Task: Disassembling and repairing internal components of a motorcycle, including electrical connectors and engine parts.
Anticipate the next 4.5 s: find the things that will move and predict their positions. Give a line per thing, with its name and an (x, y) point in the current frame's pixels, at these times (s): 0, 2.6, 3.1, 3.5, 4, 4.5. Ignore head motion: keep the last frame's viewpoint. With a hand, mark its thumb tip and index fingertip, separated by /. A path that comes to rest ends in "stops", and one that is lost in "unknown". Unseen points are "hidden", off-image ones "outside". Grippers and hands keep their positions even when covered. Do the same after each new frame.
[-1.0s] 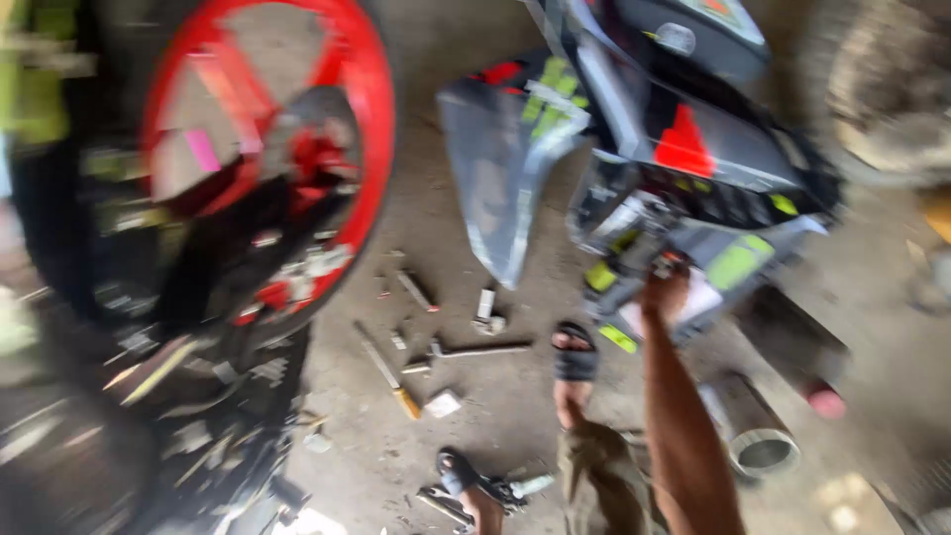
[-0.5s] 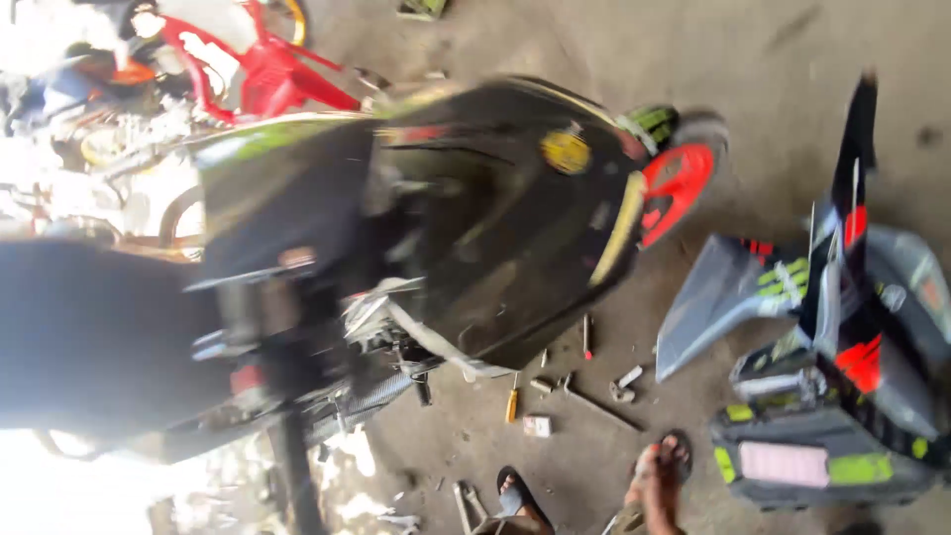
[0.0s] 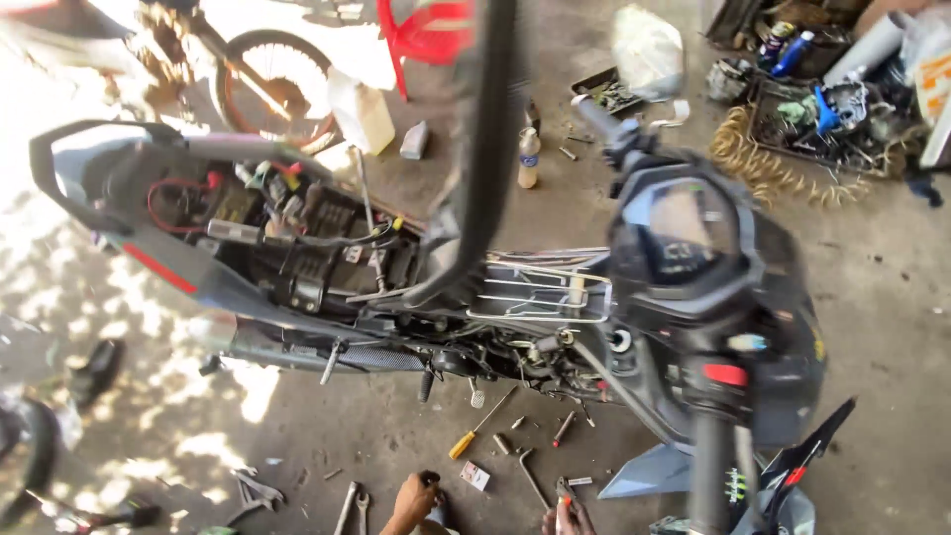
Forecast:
right hand: (561, 502)/(561, 490) (596, 342)/(592, 305) unknown

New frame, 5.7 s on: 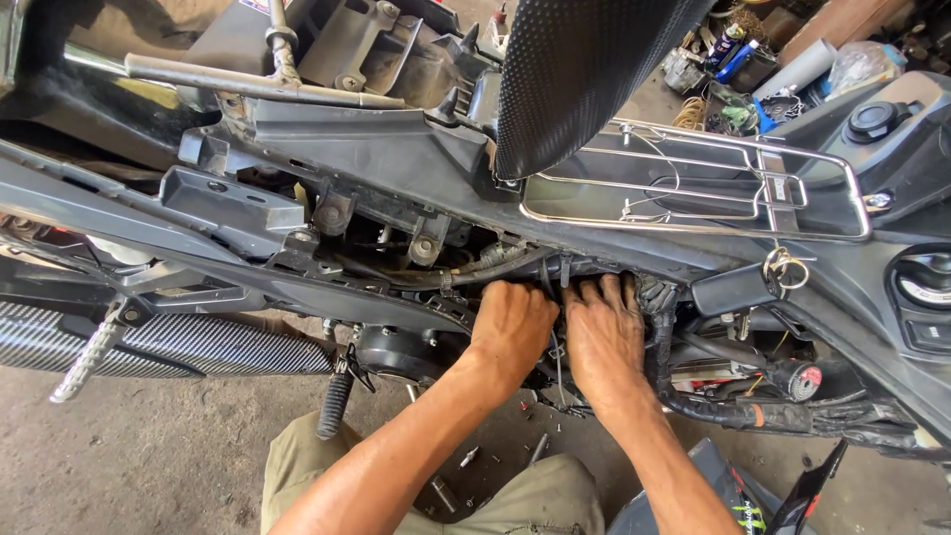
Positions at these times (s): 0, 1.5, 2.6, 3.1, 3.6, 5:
left hand: (530, 318)/(522, 322) (533, 314)/(528, 319) outside outside (308, 496)/(309, 454) (522, 363)/(513, 339)

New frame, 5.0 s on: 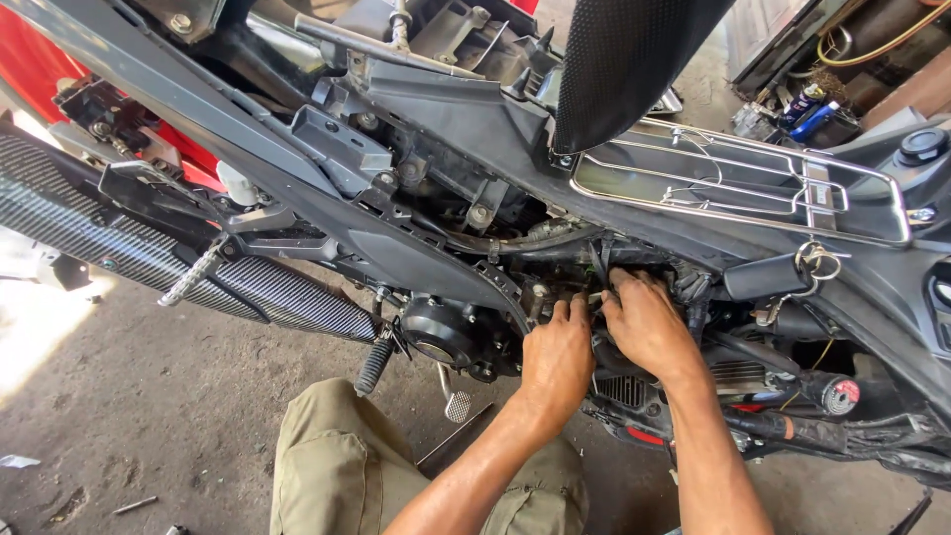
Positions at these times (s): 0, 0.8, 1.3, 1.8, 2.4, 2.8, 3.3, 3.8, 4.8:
small black engine component with wire: hidden hidden hidden hidden hidden (612, 353) (599, 349) (597, 344) (592, 340)
left hand: (581, 325)/(575, 304) (586, 320)/(587, 305) (592, 304)/(584, 301) (583, 306)/(580, 285) (575, 308)/(584, 295) (586, 315)/(592, 293) (582, 320)/(585, 308) (580, 324)/(581, 315) (577, 332)/(582, 312)
right hand: (604, 294)/(611, 272) (598, 295)/(612, 277) (608, 298)/(617, 272) (592, 298)/(601, 271) (615, 335)/(616, 296) (633, 367)/(622, 347) (605, 358)/(603, 362) (611, 345)/(605, 333) (597, 399)/(597, 383)

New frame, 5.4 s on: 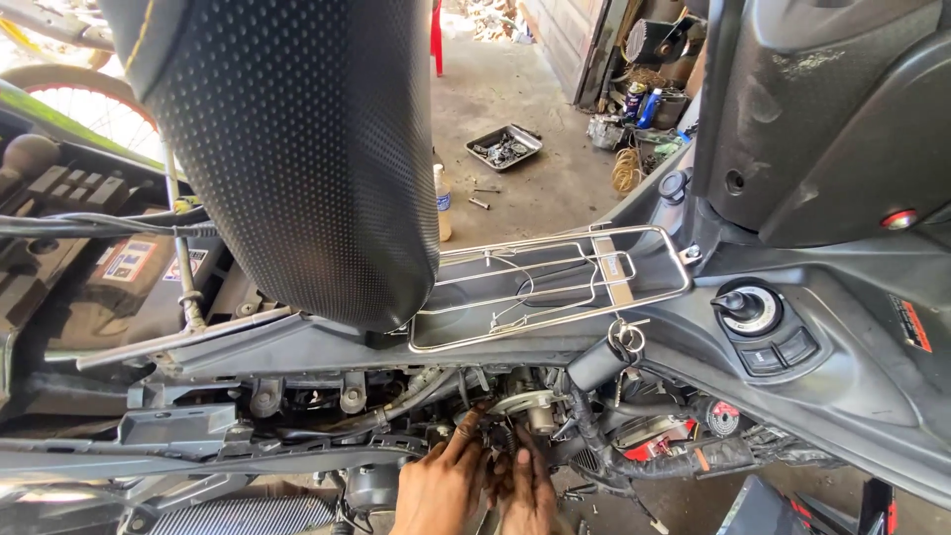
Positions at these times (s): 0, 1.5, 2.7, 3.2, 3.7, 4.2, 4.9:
left hand: (477, 461)/(472, 449) (471, 458)/(476, 430) stops
right hand: (524, 459)/(518, 430) (511, 434)/(498, 423) (523, 430)/(510, 442) (524, 429)/(507, 436) (523, 427)/(511, 444) (522, 429)/(505, 434) (526, 434)/(503, 438)

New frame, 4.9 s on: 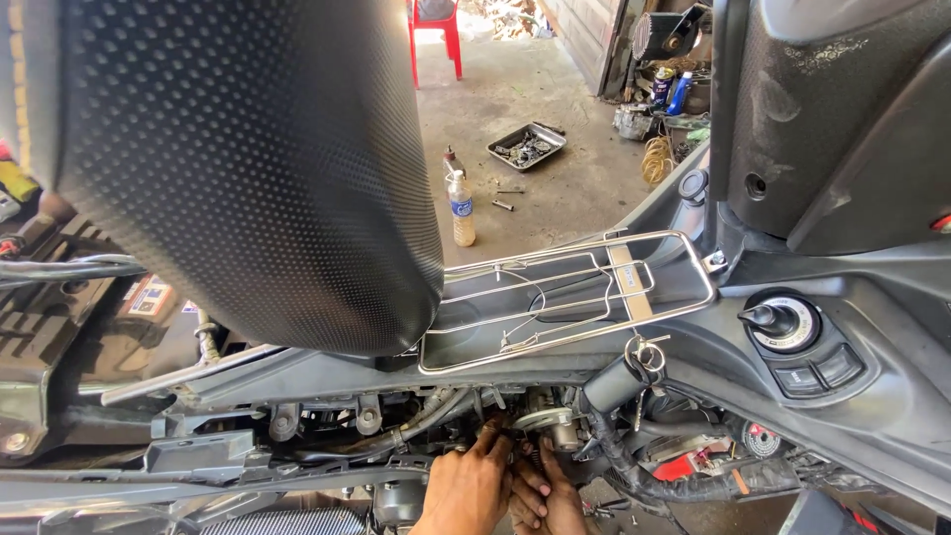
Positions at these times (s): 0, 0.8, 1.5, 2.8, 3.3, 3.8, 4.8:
left hand: (499, 473)/(496, 436) (499, 475)/(501, 440) (504, 471)/(503, 440) (519, 436)/(506, 436) (509, 438)/(506, 425) (504, 441)/(514, 425) (485, 470)/(485, 435)
right hand: (549, 445)/(526, 451) (529, 452)/(518, 446) (525, 456)/(512, 453) (540, 444)/(515, 437) (534, 448)/(512, 453) (518, 476)/(543, 444) (507, 473)/(534, 424)

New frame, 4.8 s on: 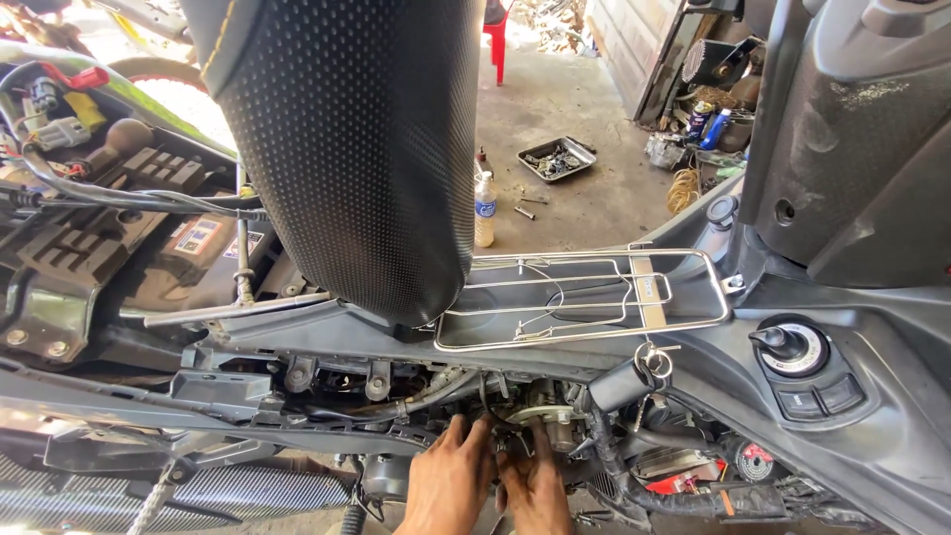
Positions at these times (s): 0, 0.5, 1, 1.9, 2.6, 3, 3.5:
left hand: (483, 455)/(487, 421) (491, 455)/(492, 419) (486, 453)/(488, 412) (518, 456)/(500, 411) (510, 438)/(501, 429) (498, 443)/(498, 428) (501, 428)/(505, 433)
right hand: (502, 463)/(532, 421) (501, 463)/(539, 424) (496, 464)/(539, 423) (530, 514)/(534, 481) (553, 471)/(550, 443) (542, 419)/(526, 383) (524, 413)/(520, 389)

